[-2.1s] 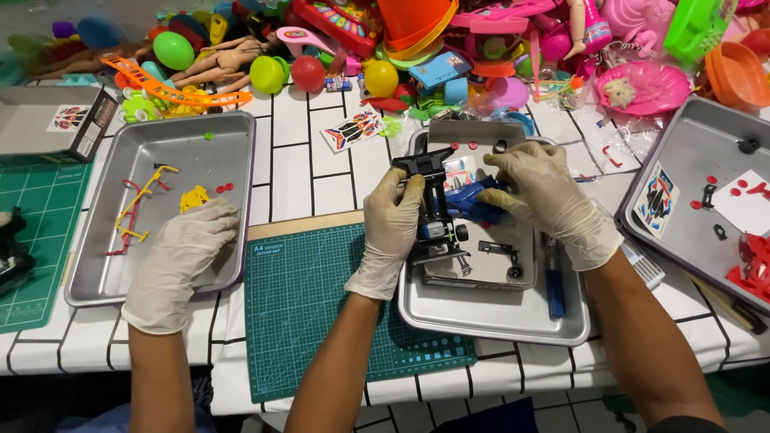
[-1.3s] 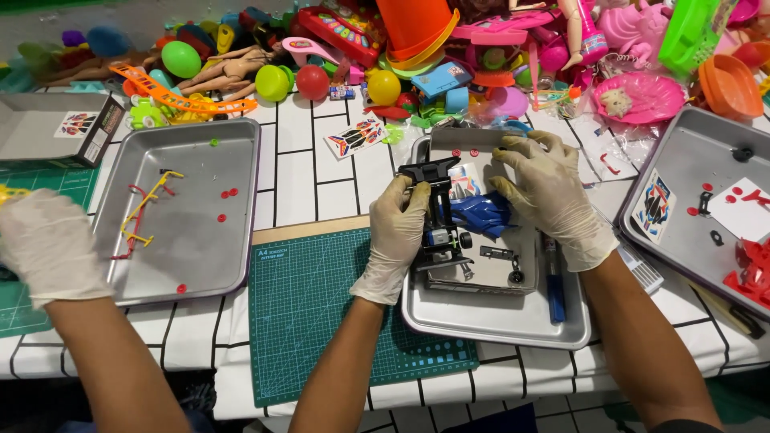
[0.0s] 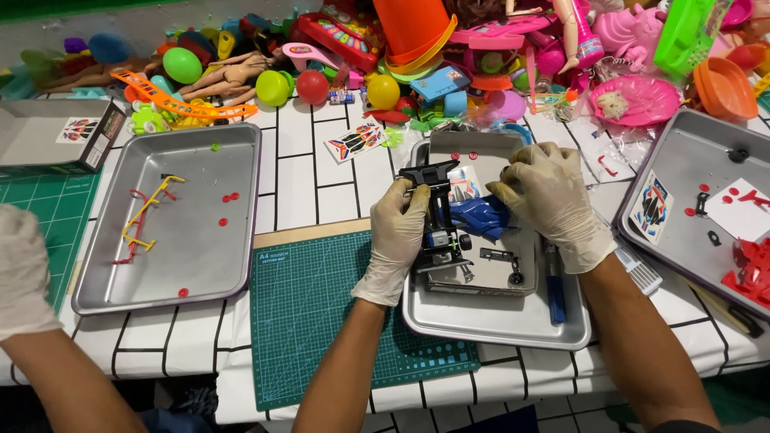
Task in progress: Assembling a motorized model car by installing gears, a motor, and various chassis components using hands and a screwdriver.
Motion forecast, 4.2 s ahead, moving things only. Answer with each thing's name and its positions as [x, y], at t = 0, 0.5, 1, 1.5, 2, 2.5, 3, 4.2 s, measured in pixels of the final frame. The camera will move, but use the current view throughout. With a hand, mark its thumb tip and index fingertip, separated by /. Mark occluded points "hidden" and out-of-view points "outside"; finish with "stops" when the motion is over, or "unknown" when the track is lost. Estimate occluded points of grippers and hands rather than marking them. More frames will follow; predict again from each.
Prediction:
black model car chassis: [439, 216] [437, 216] [440, 219] [441, 222] [442, 222] [443, 224] [456, 233] [459, 238]
left hand: [422, 191]/[426, 190] [421, 190]/[426, 190] [422, 191]/[425, 192] [429, 196]/[431, 195] [428, 196]/[432, 195] [431, 196]/[433, 197] [449, 205]/[449, 209] [452, 208]/[452, 213]
right hand: [495, 187]/[507, 181] [494, 189]/[498, 172] [494, 189]/[496, 168] [493, 187]/[497, 169] [497, 187]/[498, 165] [495, 186]/[493, 165] [463, 217]/[465, 157] [461, 216]/[457, 182]

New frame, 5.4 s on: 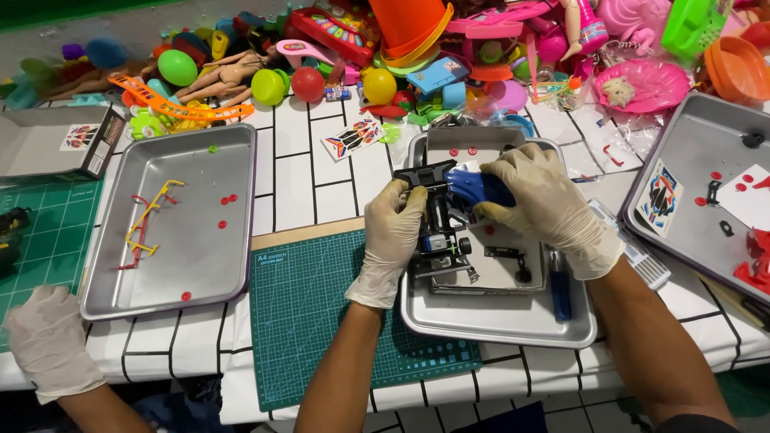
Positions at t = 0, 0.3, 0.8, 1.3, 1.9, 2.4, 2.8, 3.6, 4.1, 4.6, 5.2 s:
blue car body shell: [481, 188] [484, 171] [473, 162] [472, 162] [472, 162] [472, 162] [471, 165] [477, 195] stops
right hand: [485, 208]/[487, 171] [483, 193]/[492, 152] [493, 197]/[488, 190] [495, 229]/[479, 210] [484, 205]/[480, 199] [514, 206]/[506, 202] [509, 196]/[496, 184] [506, 192]/[494, 179] [500, 208]/[495, 181] [501, 194]/[500, 182] [503, 190]/[499, 186]

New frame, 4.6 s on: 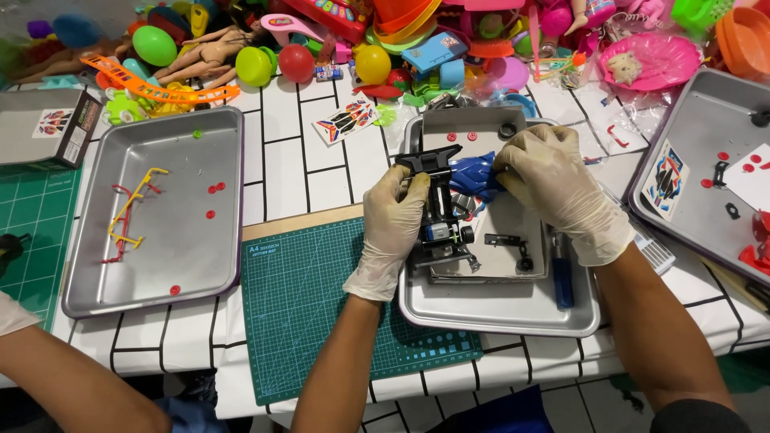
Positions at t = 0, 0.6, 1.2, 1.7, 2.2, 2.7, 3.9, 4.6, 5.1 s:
blue car body shell: [476, 176] [478, 176] [479, 174] [478, 167] [478, 154] [477, 154] [500, 116] [491, 134] [480, 150]
left hand: [420, 180]/[423, 178] [422, 181]/[426, 179] [422, 180]/[425, 179] [421, 179]/[424, 179] [422, 180]/[425, 179] [421, 180]/[424, 178] [422, 175]/[420, 193] [413, 170]/[408, 189] [410, 176]/[415, 175]
right hand: [503, 178]/[502, 166] [504, 174]/[500, 170] [499, 182]/[501, 159] [510, 167]/[502, 154] [503, 169]/[490, 162] [506, 190]/[502, 181] [508, 145]/[543, 98] [500, 159]/[526, 106] [497, 177]/[508, 133]

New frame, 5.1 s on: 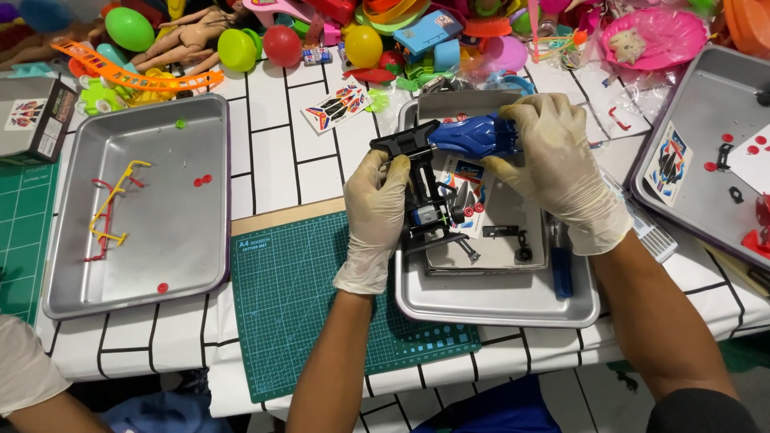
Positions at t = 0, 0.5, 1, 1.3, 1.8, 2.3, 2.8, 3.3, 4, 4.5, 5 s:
black model car chassis: [422, 186] [425, 188] [426, 189] [427, 189] [418, 183] [419, 182] [430, 188] [436, 192] [449, 198] stops
blue car body shell: [476, 136] [472, 147] [461, 151] [462, 150] [446, 144] stops
small black gear cover: [500, 231] [500, 231] [500, 231] [500, 231] [498, 229] [489, 180] [488, 146] [470, 152] [465, 163] [464, 161] [474, 148]
left hand: [403, 165]/[408, 164] [405, 165]/[410, 162] [406, 165]/[409, 160] [405, 165]/[409, 160] [395, 161]/[399, 160] [396, 162]/[401, 160] [414, 160]/[413, 176] [422, 162]/[412, 186] [436, 172]/[432, 171] stops
right hand: [494, 164]/[505, 117] [492, 170]/[501, 131] [490, 173]/[498, 137] [491, 173]/[499, 137] [495, 239]/[486, 210] [483, 191]/[476, 177] [485, 155]/[479, 133] [479, 153]/[480, 140] [470, 161]/[475, 151] [472, 158]/[476, 151] [485, 153]/[484, 154]

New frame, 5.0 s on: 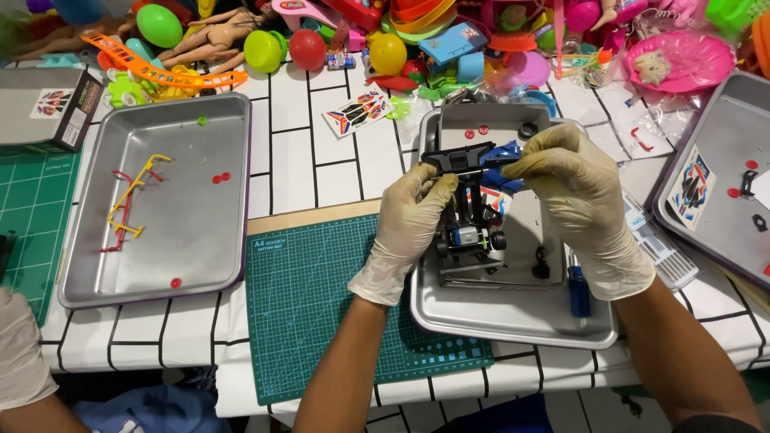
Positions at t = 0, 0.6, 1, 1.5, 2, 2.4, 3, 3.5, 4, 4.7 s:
black model car chassis: [467, 208] [475, 222] [480, 222] [476, 220] [475, 220] [476, 221] [476, 222] [475, 229] [482, 233] [484, 230]
small black gear cover: [499, 161] [494, 149] [491, 154] [497, 169] [473, 177] [470, 179] [468, 179] [469, 185] [476, 187] [482, 185]
left hand: [454, 180]/[451, 180] [471, 189]/[469, 187] [477, 195]/[475, 188] [464, 194]/[464, 189] [461, 196]/[465, 188] [467, 196]/[468, 188] [469, 195]/[470, 185] [470, 200]/[475, 190] [488, 190]/[484, 190] [474, 193]/[482, 191]
right hand: [510, 167]/[510, 169] [490, 188]/[494, 161] [488, 182]/[487, 173] [502, 176]/[503, 182] [492, 180]/[492, 177] [490, 180]/[491, 179] [489, 177]/[489, 175] [488, 185]/[490, 179] [500, 190]/[495, 184] [505, 189]/[503, 182]

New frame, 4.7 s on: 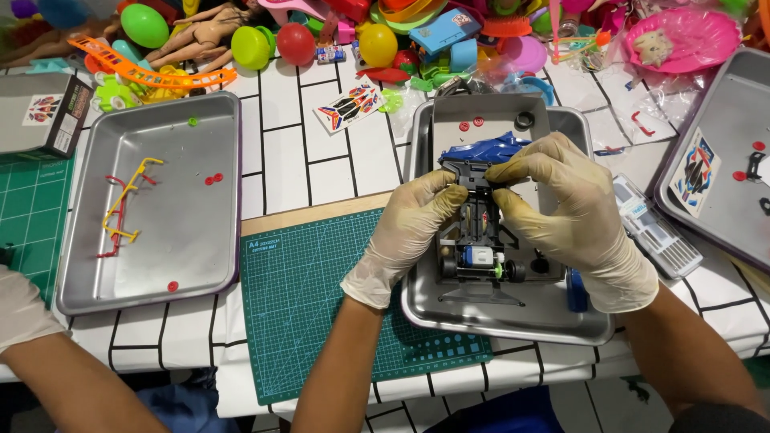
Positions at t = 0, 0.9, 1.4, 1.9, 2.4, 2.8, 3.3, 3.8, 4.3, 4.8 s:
left hand: [467, 189]/[475, 186] [453, 184]/[459, 184] [460, 188]/[454, 192] [460, 195]/[466, 182] [459, 192]/[466, 183] [460, 191]/[468, 185] [464, 191]/[471, 191] [469, 183]/[474, 184] [468, 193]/[470, 197] [450, 184]/[460, 192]
right hand: [497, 184]/[495, 176] [486, 185]/[486, 178] [497, 191]/[490, 153] [486, 184]/[491, 162] [476, 184]/[483, 164] [482, 186]/[483, 166] [481, 192]/[482, 170] [482, 187]/[481, 166] [480, 188]/[479, 179] [483, 180]/[482, 162]

